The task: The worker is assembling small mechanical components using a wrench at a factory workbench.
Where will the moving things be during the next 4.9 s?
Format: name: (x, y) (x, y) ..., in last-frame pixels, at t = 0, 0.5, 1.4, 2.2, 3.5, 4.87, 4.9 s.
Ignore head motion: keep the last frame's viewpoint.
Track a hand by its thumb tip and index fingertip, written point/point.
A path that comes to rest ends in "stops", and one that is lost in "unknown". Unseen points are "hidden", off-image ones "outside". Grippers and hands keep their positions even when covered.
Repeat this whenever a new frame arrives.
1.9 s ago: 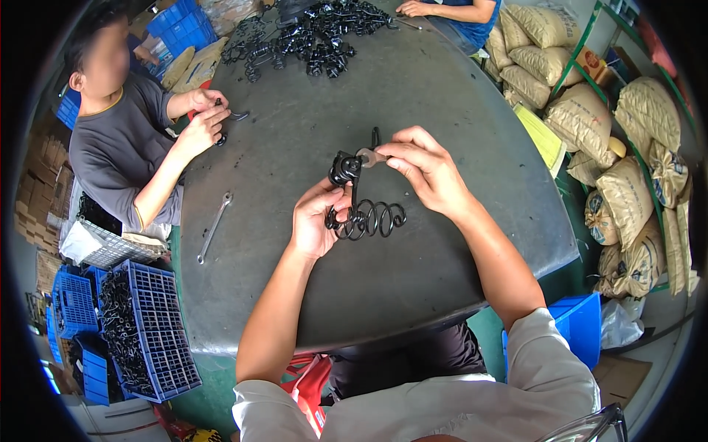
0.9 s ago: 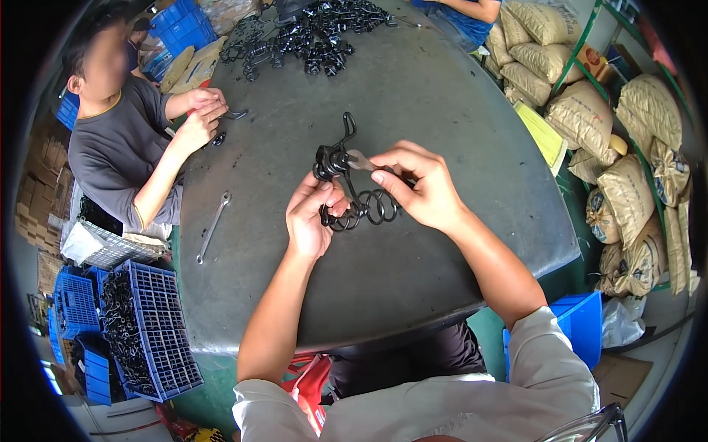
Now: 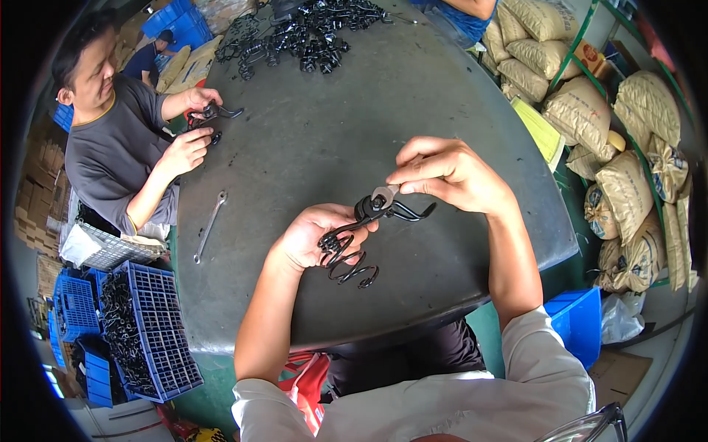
black saddle spring assembly: (361, 228) (351, 210) (349, 198) (360, 218) (341, 188) (354, 166) (354, 166)
open-end wrench with wrapped handle: (398, 188) (387, 179) (381, 167) (396, 183) (415, 152) (443, 155) (443, 155)
left hand: (350, 217)/(375, 225) (342, 202)/(362, 205) (334, 189)/(356, 185) (345, 206)/(373, 219) (323, 184)/(344, 179) (346, 182)/(340, 170) (346, 182)/(340, 170)
right hand: (405, 192)/(393, 180) (393, 183)/(384, 171) (382, 175)/(376, 161) (401, 186)/(390, 175) (401, 150)/(405, 138) (375, 167)/(376, 169) (375, 167)/(375, 169)

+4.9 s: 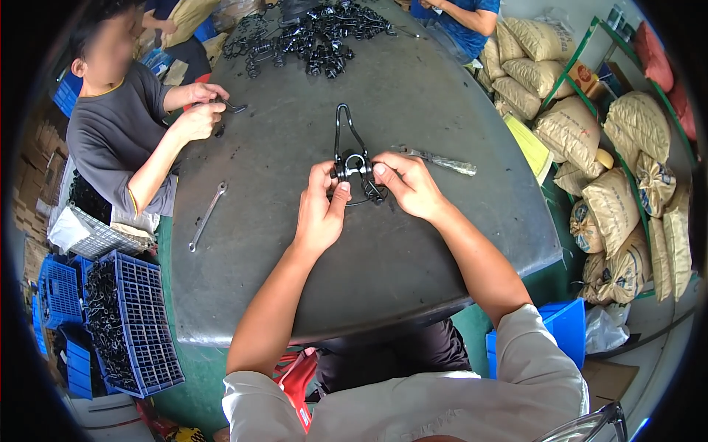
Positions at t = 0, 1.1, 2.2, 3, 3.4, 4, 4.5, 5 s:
black saddle spring assembly: (354, 166) (367, 184) (392, 187) (391, 199) (386, 208) (389, 225) (392, 221) (405, 219)
left hand: (345, 181)/(340, 169) (354, 201)/(353, 201) (381, 221)/(364, 184) (372, 224)/(361, 194) (374, 230)/(363, 206) (382, 257)/(353, 254) (387, 252)/(376, 253) (401, 245)/(386, 209)
right hand: (374, 168)/(374, 170) (397, 188)/(374, 181) (379, 227)/(380, 177) (374, 245)/(383, 193) (368, 266)/(380, 212) (380, 316)/(403, 261) (382, 276)/(411, 257) (432, 216)/(425, 216)

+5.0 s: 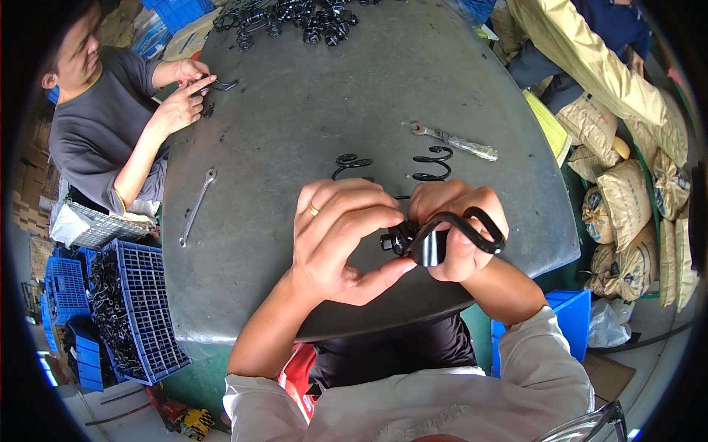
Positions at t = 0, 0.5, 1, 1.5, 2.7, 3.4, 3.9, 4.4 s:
black saddle spring assembly: (418, 227) (421, 218) (406, 199) (364, 176) (342, 149) (345, 147) (348, 155) (340, 145)
left hand: (412, 253)/(394, 214) (416, 247)/(389, 202) (412, 240)/(383, 196) (325, 180)/(361, 180) (312, 150)/(341, 154) (316, 148)/(336, 155) (325, 145)/(329, 160) (258, 132)/(289, 143)
right hand: (452, 227)/(443, 224) (464, 197)/(443, 199) (448, 171)/(420, 185) (399, 170)/(412, 169) (373, 167)/(373, 162) (371, 166)/(376, 159) (367, 166)/(379, 165) (370, 153)/(369, 149)

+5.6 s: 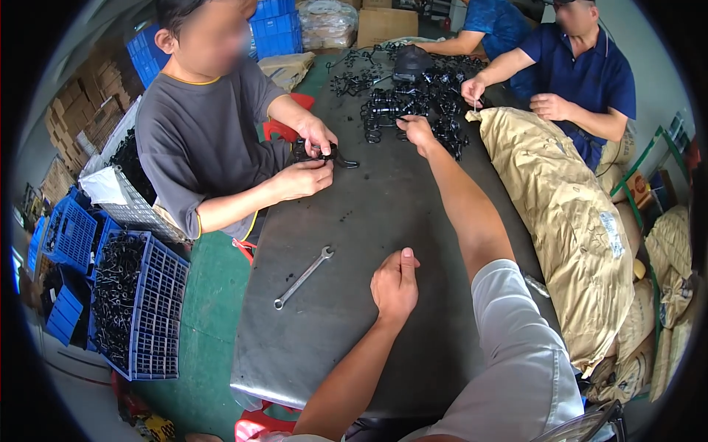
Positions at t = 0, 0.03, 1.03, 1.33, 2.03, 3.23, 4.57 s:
black saddle spring assembly: (386, 116) (383, 117) (378, 122) (378, 124) (396, 129) stops
left hand: (406, 248)/(412, 266) (405, 249)/(411, 266) (410, 250)/(412, 267) (407, 250)/(411, 267) (403, 244)/(407, 261) (433, 260)/(429, 272) (469, 322)/(442, 274)
right hand: (396, 120)/(396, 118) (394, 122)/(394, 120) (392, 133)/(394, 123) (392, 140)/(395, 128) (584, 433)/(480, 420) (456, 309)/(460, 298) (490, 330)/(507, 292)

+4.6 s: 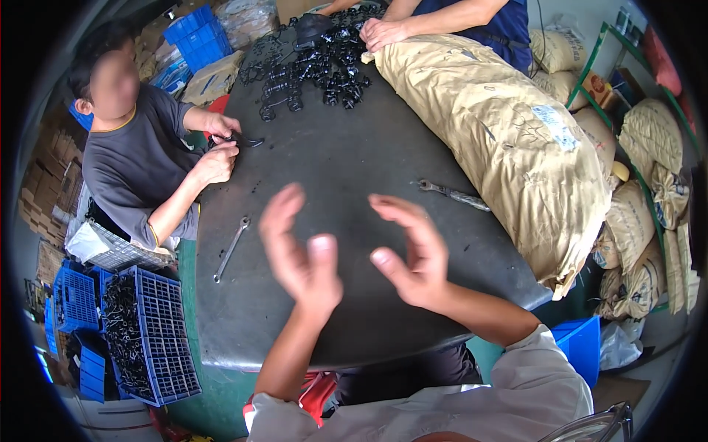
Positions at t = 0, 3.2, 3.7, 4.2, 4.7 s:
right hand: (381, 258)/(385, 211) (457, 269)/(461, 264) (386, 248)/(385, 246) (387, 262)/(383, 258) (381, 267)/(372, 253)

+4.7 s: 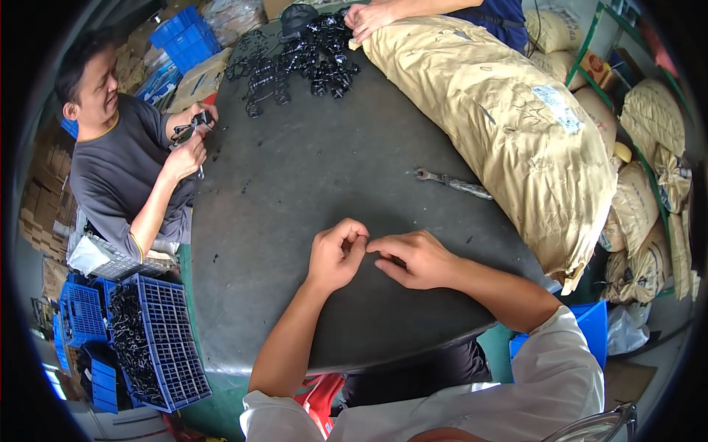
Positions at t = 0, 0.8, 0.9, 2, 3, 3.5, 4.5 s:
left hand: (360, 236)/(361, 237) (366, 238)/(368, 244) (367, 239)/(369, 245) (373, 246)/(371, 247) (370, 248)/(366, 252) (369, 235)/(366, 211) unknown
right hand: (380, 262)/(370, 248) (382, 257)/(374, 242) (382, 256)/(374, 242) (389, 254)/(382, 242) (386, 261)/(378, 247) (392, 256)/(378, 202) (388, 272)/(363, 220)

